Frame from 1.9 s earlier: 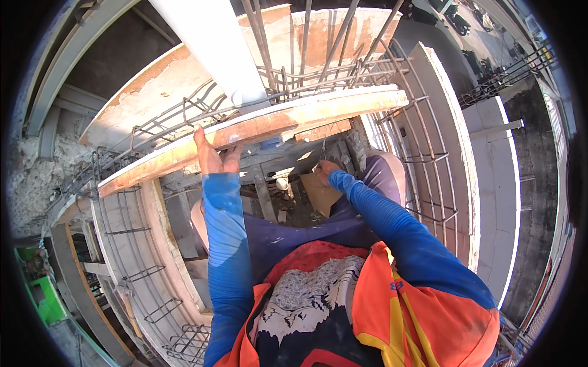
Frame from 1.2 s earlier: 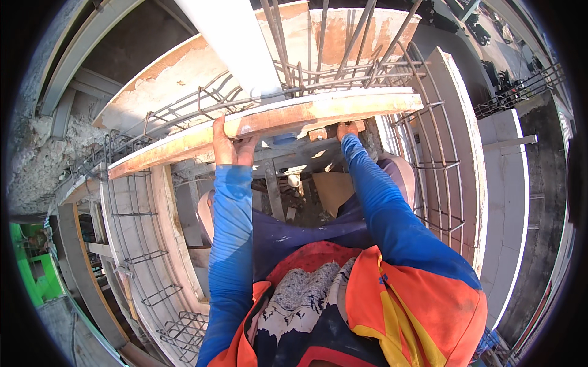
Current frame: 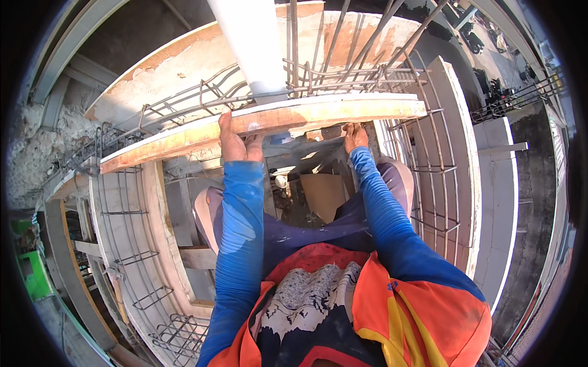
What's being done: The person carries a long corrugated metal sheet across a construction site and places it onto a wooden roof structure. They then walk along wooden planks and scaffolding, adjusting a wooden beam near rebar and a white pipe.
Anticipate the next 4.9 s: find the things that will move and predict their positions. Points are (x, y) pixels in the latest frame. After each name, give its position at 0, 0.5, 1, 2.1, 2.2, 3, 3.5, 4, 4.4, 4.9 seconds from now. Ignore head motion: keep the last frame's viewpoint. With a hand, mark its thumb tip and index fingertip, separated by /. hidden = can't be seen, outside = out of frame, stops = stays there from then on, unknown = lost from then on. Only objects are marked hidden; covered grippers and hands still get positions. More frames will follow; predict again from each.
wooden formwork panel with timber edge: (266, 121) (263, 115) (257, 112) (269, 98) (265, 101) (211, 132) (167, 149) (190, 142) (190, 137) (178, 135)
left hand: (226, 113)/(227, 111) (225, 114)/(226, 111) (225, 105)/(229, 108) (233, 95)/(238, 99) (231, 97)/(236, 100) (176, 120)/(186, 119) (178, 135)/(187, 130) (180, 159)/(187, 152) (177, 155)/(185, 150) (175, 134)/(178, 131)
right hand: (349, 126)/(347, 132) (342, 129)/(337, 134) (340, 147)/(344, 154) (359, 133)/(355, 139) (354, 134)/(351, 140) (360, 127)/(365, 124) (274, 146)/(272, 146) (265, 150)/(264, 150) (262, 146)/(260, 148) (257, 140)/(252, 145)

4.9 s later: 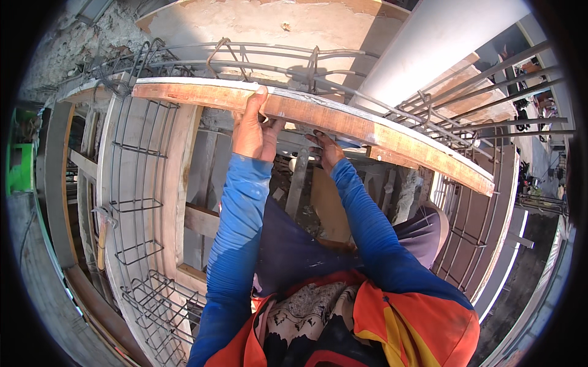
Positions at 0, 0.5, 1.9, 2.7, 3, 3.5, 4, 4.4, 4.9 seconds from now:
wooden formwork panel with timber edge: (312, 114) (299, 120) (330, 124) (273, 111) (273, 111) (273, 111) (334, 131) (336, 136) (312, 104)
left hand: (262, 93)/(257, 88) (270, 76)/(273, 75) (319, 130)/(289, 103) (318, 131)/(320, 129) (320, 125)/(323, 125) (323, 124)/(318, 121) (289, 139)/(289, 93) (270, 137)/(277, 101) (291, 109)/(288, 73)
right hand: (322, 132)/(313, 133) (317, 131)/(329, 126) (321, 139)/(324, 134) (337, 145)/(340, 140) (332, 140)/(334, 137) (327, 142)/(328, 135) (321, 149)/(322, 142) (320, 148)/(320, 142) (323, 136)/(322, 140)

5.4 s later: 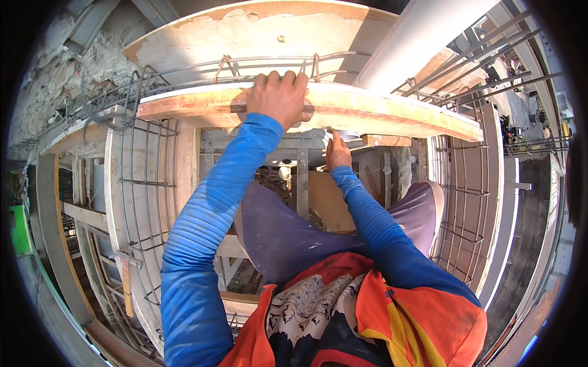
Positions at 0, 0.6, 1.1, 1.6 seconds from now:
wooden formwork panel with timber edge: (314, 108) (289, 107) (329, 108) (317, 109)
left hand: (306, 112)/(299, 84) (312, 111)/(308, 74) (305, 110)/(298, 74) (305, 111)/(297, 81)
right hand: (330, 141)/(332, 135) (336, 141)/(337, 137) (314, 131)/(307, 137) (310, 138)/(305, 144)

